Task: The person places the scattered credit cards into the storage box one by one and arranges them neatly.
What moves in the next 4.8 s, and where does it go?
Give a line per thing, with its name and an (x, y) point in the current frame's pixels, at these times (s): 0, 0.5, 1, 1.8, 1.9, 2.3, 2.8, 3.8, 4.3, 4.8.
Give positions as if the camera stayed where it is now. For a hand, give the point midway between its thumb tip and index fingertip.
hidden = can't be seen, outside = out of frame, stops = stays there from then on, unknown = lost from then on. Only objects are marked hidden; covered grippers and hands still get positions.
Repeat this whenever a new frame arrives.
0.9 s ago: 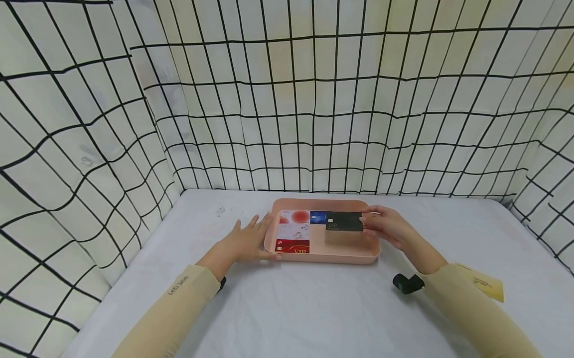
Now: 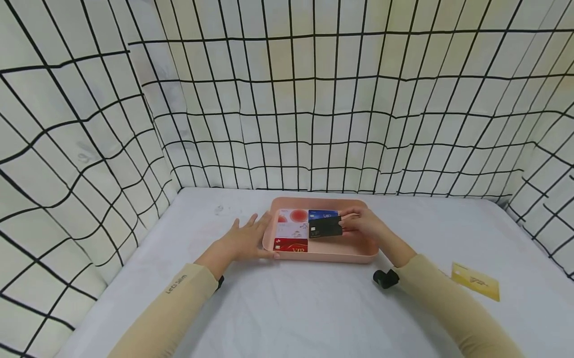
right hand: (328, 219) (327, 221) (324, 226) (324, 230) (323, 231) (324, 231) (323, 231) (362, 228) (391, 238) (421, 252)

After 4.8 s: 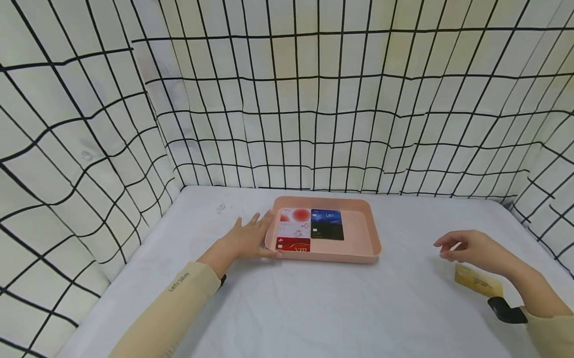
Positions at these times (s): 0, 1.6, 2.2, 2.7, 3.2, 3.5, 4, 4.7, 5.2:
gold credit card: (478, 281) hidden hidden (478, 280) (474, 267) (466, 250) (438, 233) (393, 221) (364, 226)

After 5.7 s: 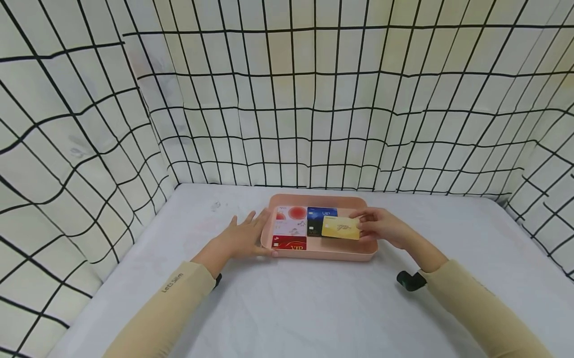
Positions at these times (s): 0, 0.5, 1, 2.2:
gold credit card: (341, 228) (329, 237) (325, 242) (325, 244)
right hand: (343, 221) (328, 229) (323, 237) (325, 245)

